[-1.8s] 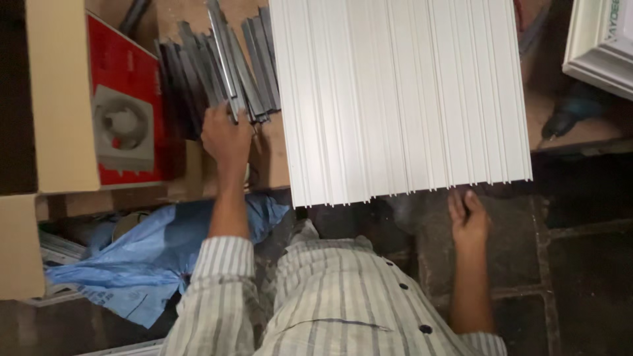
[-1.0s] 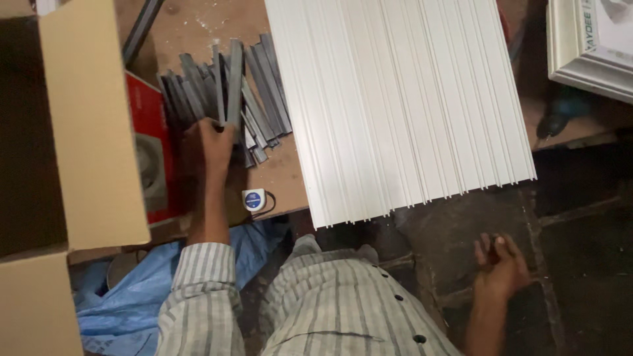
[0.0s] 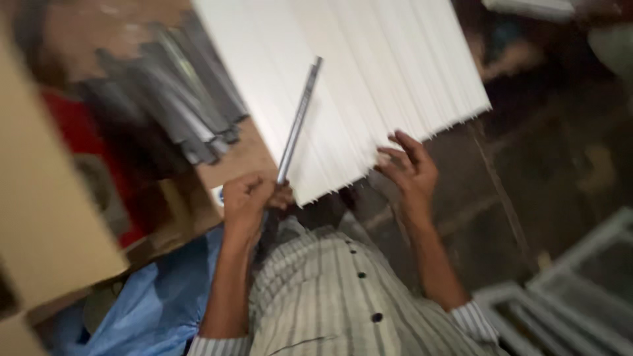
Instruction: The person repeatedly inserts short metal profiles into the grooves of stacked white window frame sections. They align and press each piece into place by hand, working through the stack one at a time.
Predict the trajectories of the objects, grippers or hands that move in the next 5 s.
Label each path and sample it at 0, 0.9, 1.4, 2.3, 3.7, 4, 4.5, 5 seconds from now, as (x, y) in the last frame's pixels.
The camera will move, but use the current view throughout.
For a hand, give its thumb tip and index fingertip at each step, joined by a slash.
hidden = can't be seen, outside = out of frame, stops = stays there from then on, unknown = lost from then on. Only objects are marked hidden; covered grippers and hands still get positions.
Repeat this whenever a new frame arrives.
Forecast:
short gray metal profile: (299, 123) (416, 218) (396, 189) (388, 190) hidden hidden hidden hidden
left hand: (272, 180)/(282, 180) (374, 207)/(378, 222) (332, 199)/(336, 201) (299, 211)/(306, 211) (277, 228)/(283, 224) stops
right hand: (382, 160)/(398, 133) (452, 238)/(454, 239) (421, 219)/(417, 215) (410, 225)/(403, 219) (369, 179)/(362, 163) (372, 176)/(367, 166) (377, 168)/(377, 162) (380, 166)/(379, 163)

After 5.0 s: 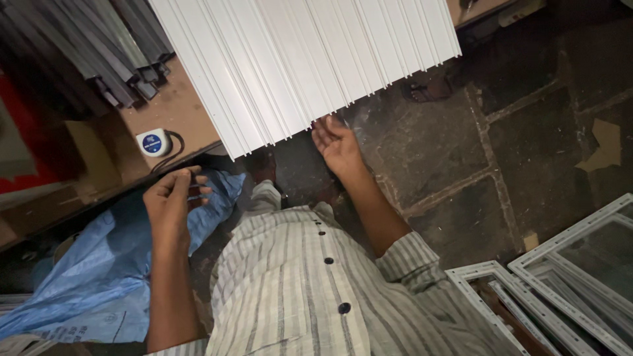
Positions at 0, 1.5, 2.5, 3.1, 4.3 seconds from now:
left hand: (186, 170)/(196, 169) (176, 173)/(188, 172) (174, 174)/(184, 170) (174, 173)/(185, 171) (171, 176)/(180, 173)
right hand: (329, 119)/(329, 116) (352, 109)/(328, 115) (356, 108)/(332, 104) (353, 110)/(329, 104) (338, 135)/(315, 112)

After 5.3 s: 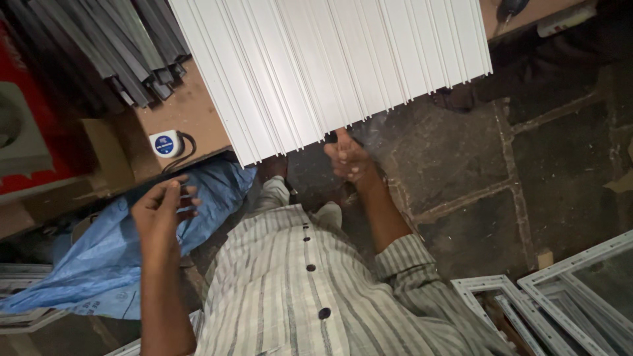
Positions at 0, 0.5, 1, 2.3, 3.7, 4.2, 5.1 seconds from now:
short gray metal profile: hidden hidden hidden hidden (170, 67) (267, 60) (269, 59)
short gray metal profile: hidden hidden hidden hidden (159, 60) (253, 48) (244, 45)
left hand: (175, 182)/(184, 178) (181, 178)/(191, 175) (185, 178)/(194, 175) (167, 94)/(156, 87) (161, 92)/(164, 95) (252, 99)/(255, 94) (252, 75)/(246, 75)
right hand: (343, 154)/(328, 116) (347, 152)/(328, 115) (344, 148)/(330, 120) (376, 169)/(370, 141) (384, 186)/(384, 158) (337, 132)/(336, 100) (325, 139)/(328, 116)

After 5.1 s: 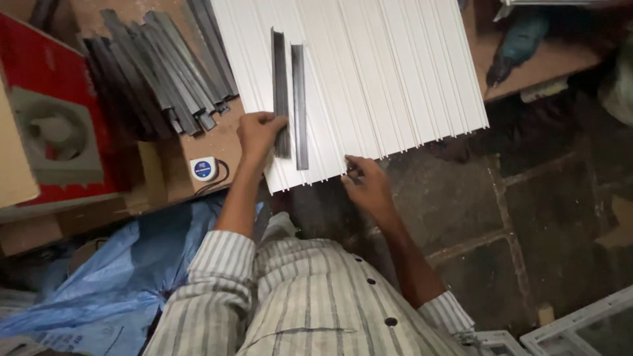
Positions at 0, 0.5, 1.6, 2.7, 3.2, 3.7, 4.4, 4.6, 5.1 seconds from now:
short gray metal profile: (300, 107) (299, 103) (372, 216) (355, 218) (361, 216) (349, 212) (347, 213) (340, 207) (326, 197)
short gray metal profile: (280, 94) (267, 96) (264, 116) (269, 108) (266, 110) (267, 111) (268, 109) (267, 108) (268, 93)
white grooved window frame section: (308, 87) (308, 87) (308, 87) (308, 87) (308, 87) (308, 87) (308, 87) (307, 117) (307, 101)
left hand: (284, 119)/(277, 119) (258, 125)/(252, 128) (264, 152)/(225, 124) (275, 154)/(256, 119) (268, 155)/(252, 127) (269, 157)/(249, 129) (269, 161)/(250, 133) (267, 158)/(251, 126) (278, 144)/(260, 111)
right hand: (344, 177)/(348, 156) (292, 160)/(316, 110) (394, 248)/(403, 235) (357, 250)/(365, 244) (366, 253)/(371, 243) (352, 246)/(355, 245) (347, 248)/(356, 244) (342, 240)/(352, 238) (324, 219)/(336, 210)

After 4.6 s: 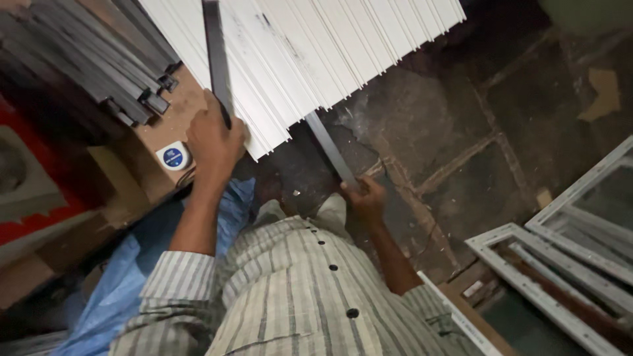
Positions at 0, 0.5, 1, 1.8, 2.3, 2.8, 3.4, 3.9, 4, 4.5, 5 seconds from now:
short gray metal profile: (331, 152) (315, 146) (303, 132) (312, 123) hidden hidden hidden hidden hidden hidden hidden
short gray metal profile: (218, 63) (213, 45) (221, 68) (196, 77) (190, 94) (187, 96) (192, 107) (269, 132) (291, 146) (303, 182) (334, 182)
white grooved window frame section: (266, 59) (256, 38) (258, 51) (258, 51) (258, 51) (254, 60) (252, 68) (234, 87) stops
left hand: (238, 121)/(208, 90) (244, 102)/(211, 70) (242, 108)/(239, 100) (227, 133)/(219, 126) (223, 144)/(212, 137) (221, 145)/(210, 133) (221, 154)/(212, 146) (267, 177)/(266, 159) (281, 188)/(284, 170) (277, 170)/(269, 146) (231, 151)/(226, 141)
right hand: (342, 185)/(352, 180) (318, 169)/(328, 156) (303, 119)/(303, 117) (323, 144)/(320, 137) (311, 120)/(305, 111) (303, 107)/(306, 113) (310, 112)/(315, 118) (350, 140)/(366, 113) (344, 145)/(363, 107) (345, 170)/(326, 154) (365, 209)/(373, 223)

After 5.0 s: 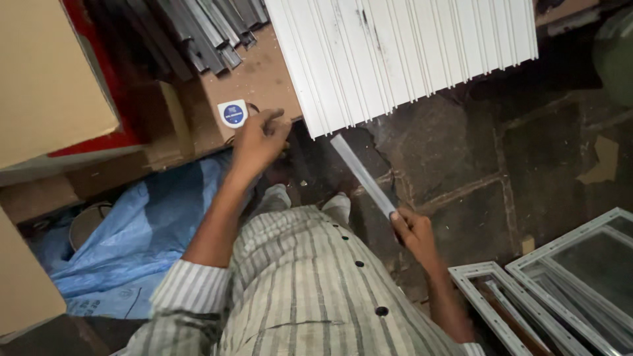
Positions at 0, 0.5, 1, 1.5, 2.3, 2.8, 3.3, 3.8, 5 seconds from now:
short gray metal profile: (367, 181) (366, 173) (359, 175) (344, 180) (346, 174) (338, 153) (338, 151) (339, 148) hidden
left hand: (289, 124)/(283, 113) (300, 127)/(298, 116) (302, 130)/(298, 120) (305, 125)/(295, 122) (304, 130)/(294, 122) (306, 128)/(295, 120) (310, 130)/(296, 125) (311, 129)/(296, 124) (314, 124)/(302, 119)
right hand: (393, 213)/(394, 228) (380, 206)/(380, 217) (375, 210)/(376, 224) (363, 220)/(361, 226) (363, 208)/(362, 214) (343, 171)/(339, 181) (344, 135)/(341, 133) (349, 168)/(347, 166) (343, 130)/(340, 131)

